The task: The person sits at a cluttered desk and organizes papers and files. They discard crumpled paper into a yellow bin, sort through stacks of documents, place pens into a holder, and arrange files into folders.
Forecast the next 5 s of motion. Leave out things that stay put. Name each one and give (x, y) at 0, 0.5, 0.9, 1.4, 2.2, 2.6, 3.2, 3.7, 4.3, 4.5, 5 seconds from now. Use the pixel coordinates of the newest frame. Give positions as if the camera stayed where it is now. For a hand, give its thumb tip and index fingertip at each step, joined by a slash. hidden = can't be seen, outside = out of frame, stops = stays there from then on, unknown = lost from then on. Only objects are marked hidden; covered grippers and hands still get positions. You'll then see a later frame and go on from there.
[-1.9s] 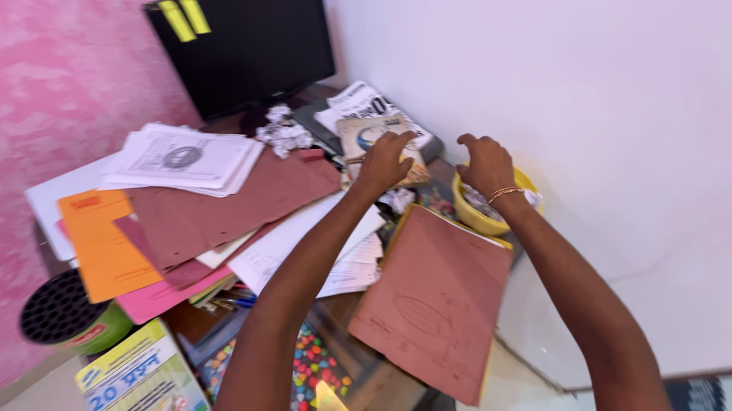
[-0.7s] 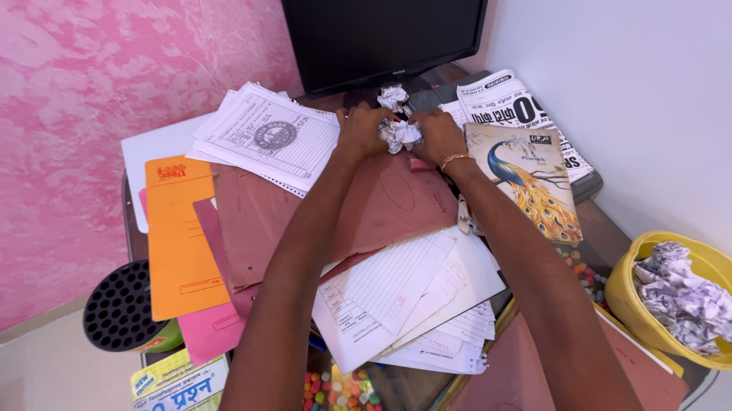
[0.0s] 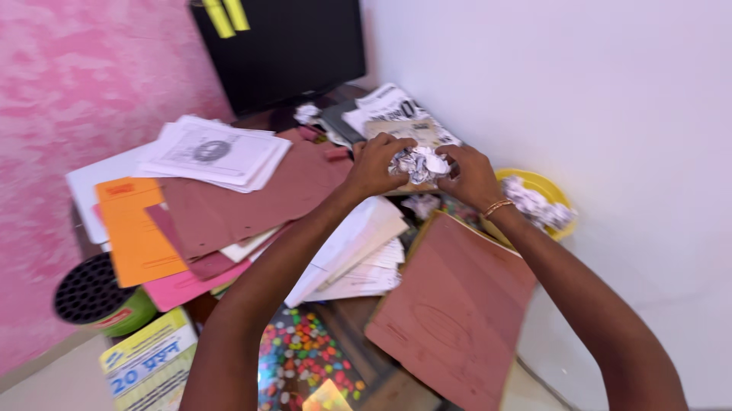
bunch of crumpled white paper: (420, 164) (532, 210) (525, 211) hidden hidden hidden hidden hidden hidden hidden hidden
crumpled paper ball: (421, 205) (421, 205) (421, 205) (421, 205) (512, 167) (544, 170) hidden hidden hidden hidden hidden
crumpled paper ball: (307, 113) (307, 113) (307, 113) (307, 113) (307, 113) (307, 113) (307, 113) (293, 107) (305, 100) (351, 112) (516, 174)
left hand: (405, 180)/(413, 145) (502, 212)/(517, 186) (502, 218)/(510, 200) (423, 187)/(433, 171) (485, 195)/(502, 147) (507, 196)/(525, 150) (321, 149)/(320, 124) (301, 135)/(285, 105) (304, 118)/(305, 93) (343, 126)/(355, 101) (500, 187)/(519, 151)
right hand: (438, 181)/(438, 153) (542, 226)/(541, 201) (538, 227)/(525, 206) (463, 208)/(452, 189) (512, 182)/(518, 158) (549, 181)/(556, 159) (349, 136)/(345, 124) (315, 126)/(301, 101) (330, 122)/(321, 100) (380, 127)/(369, 109) (536, 193)/(531, 169)

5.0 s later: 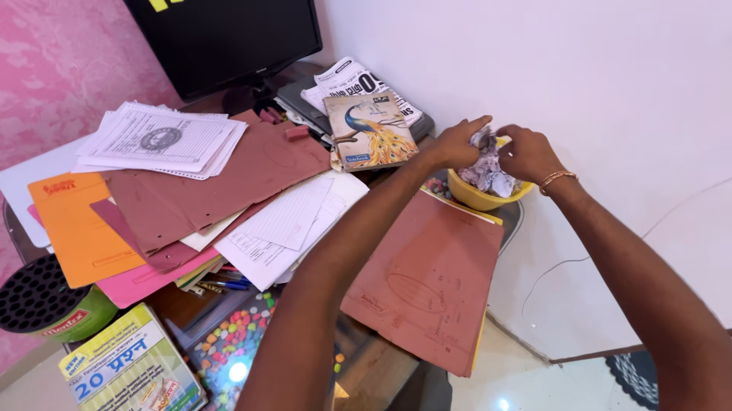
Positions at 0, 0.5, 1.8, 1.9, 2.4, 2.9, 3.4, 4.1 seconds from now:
blue pen: hidden hidden (196, 324) (196, 324) (208, 317) (179, 364) outside outside
left hand: (471, 154)/(487, 117) (365, 208)/(388, 171) (138, 402)/(118, 376) (145, 400)/(128, 376) (142, 399)/(125, 377) (140, 403)/(115, 379) (7, 348)/outside (29, 326)/outside
right hand: (505, 157)/(499, 134) (403, 187)/(389, 168) (160, 395)/(150, 380) (175, 373)/(162, 365) (219, 322)/(203, 312) (185, 340)/(175, 337) outside outside

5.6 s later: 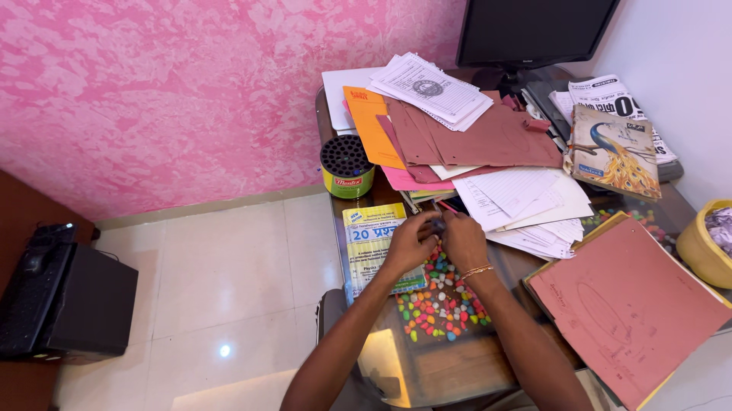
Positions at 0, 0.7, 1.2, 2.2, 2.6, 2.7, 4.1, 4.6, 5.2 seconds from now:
blue-capped pen: (436, 226) (402, 210) (350, 152) (350, 171) stops
blue-capped pen: hidden hidden hidden (442, 245) (431, 237) (416, 225) (359, 164) (353, 164) (353, 164)
black pen: hidden hidden hidden hidden hidden hidden (447, 208) (441, 215) (443, 225)
left hand: (435, 238)/(437, 214) (387, 225)/(398, 199) (337, 171)/(343, 147) (432, 245)/(437, 229) (423, 241)/(431, 212) (408, 227)/(414, 198) (334, 170)/(334, 143) (438, 227)/(436, 201) (440, 235)/(440, 214)
right hand: (448, 230)/(446, 220) (409, 206)/(402, 195) (354, 154)/(354, 152) (450, 253)/(448, 237) (438, 233)/(430, 224) (421, 222)/(415, 211) (368, 166)/(374, 153) (446, 218)/(441, 204) (447, 225)/(448, 215)

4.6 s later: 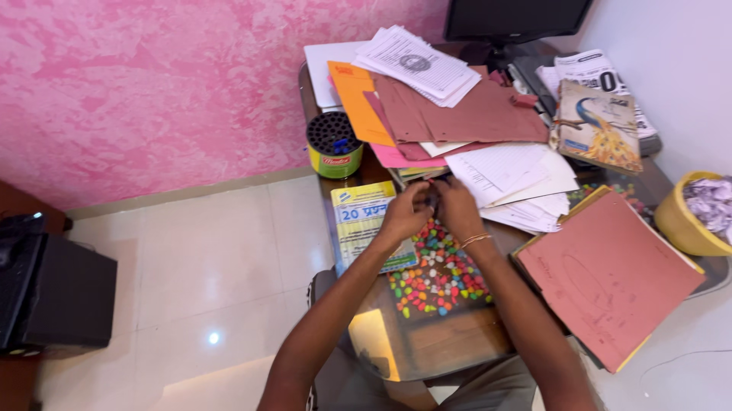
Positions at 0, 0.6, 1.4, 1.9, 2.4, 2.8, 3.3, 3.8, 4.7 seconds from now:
black pen: (433, 196) (435, 206) (370, 119) (332, 115) (343, 110) (327, 114) (331, 111) (332, 124) hidden
left hand: (431, 209)/(428, 183) (432, 217)/(432, 195) (360, 145)/(355, 109) (329, 133)/(326, 106) (329, 135)/(322, 107) (307, 114)/(306, 103) (331, 118)/(330, 103) (333, 125)/(323, 99) (440, 156)/(442, 142)
right hand: (438, 199)/(433, 185) (439, 207)/(439, 197) (371, 129)/(375, 117) (337, 123)/(338, 111) (345, 111)/(350, 104) (345, 118)/(353, 108) (334, 130)/(335, 123) (340, 138)/(345, 130) (474, 138)/(471, 135)

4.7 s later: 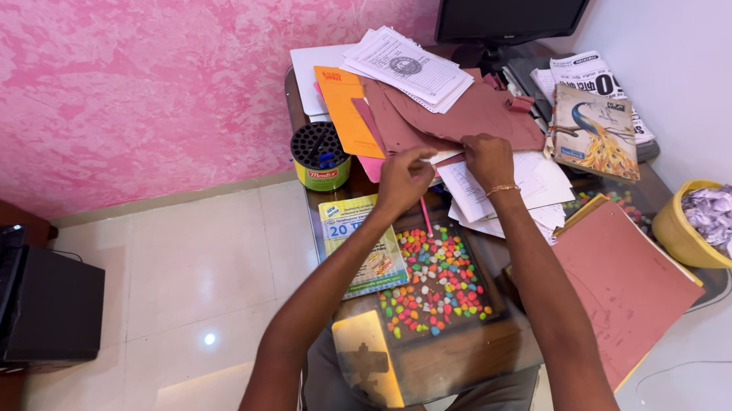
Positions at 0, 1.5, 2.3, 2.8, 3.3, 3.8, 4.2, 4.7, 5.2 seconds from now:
reddish-brown folder with oval mark: (475, 118) (399, 266) (412, 297) (413, 326) (417, 366) (387, 349) (411, 323) (404, 307) (390, 289)
stack of printed sheets with round seal: (405, 66) (405, 66) (405, 66) (405, 66) (405, 66) (405, 66) (405, 66) (405, 66) (422, 83)
left hand: (432, 167)/(433, 152) (372, 300)/(353, 271) (380, 299)/(356, 263) (399, 386)/(362, 308) (321, 305)/(319, 270) (251, 365)/(229, 337) (364, 372)/(354, 312) (366, 362)/(363, 317) (363, 363)/(361, 321)
right hand: (467, 146)/(463, 143) (443, 297)/(468, 260) (468, 327)/(490, 302) (469, 343)/(480, 343) outside (342, 370)/(342, 335) (363, 334)/(355, 307) (428, 150)/(434, 126) (415, 114)/(426, 93)

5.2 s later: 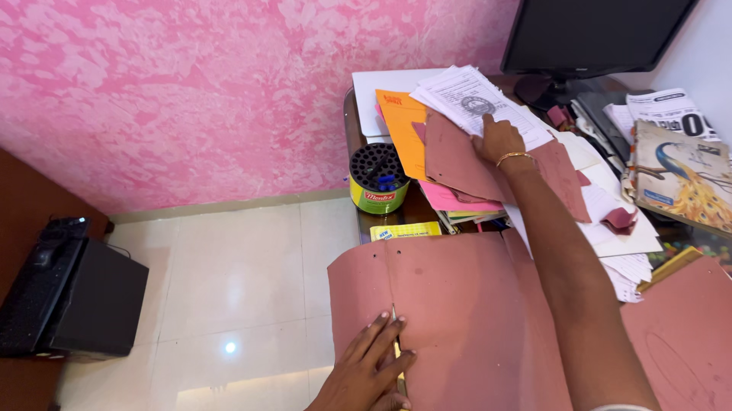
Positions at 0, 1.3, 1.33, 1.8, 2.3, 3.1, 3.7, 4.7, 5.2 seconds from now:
reddish-brown folder with oval mark: (446, 325) (451, 315) (451, 318) (455, 365) (399, 344) (384, 329) (390, 308) (384, 303) (383, 301)
stack of printed sheets with round seal: (477, 106) (476, 120) (476, 124) (459, 272) (482, 304) (473, 328) (485, 323) (483, 324) (484, 332)
reddish-brown folder with printed label: (492, 169) (492, 169) (492, 169) (492, 169) (492, 169) (492, 169) (492, 169) (492, 169) (507, 164)
left hand: (411, 405)/(410, 356) (411, 382)/(413, 347) (412, 386)/(414, 348) (415, 391)/(415, 348) (417, 394)/(416, 347) outside/(437, 350) (434, 391)/(447, 340) (448, 371)/(451, 324) (448, 371)/(450, 323)
right hand: (472, 137)/(487, 117) (471, 136)/(475, 130) (473, 145)/(475, 136) (477, 318)/(468, 289) (547, 311)/(537, 281) (511, 337)/(515, 297) (517, 335)/(515, 313) (514, 318)/(539, 290) (542, 202)/(538, 189)

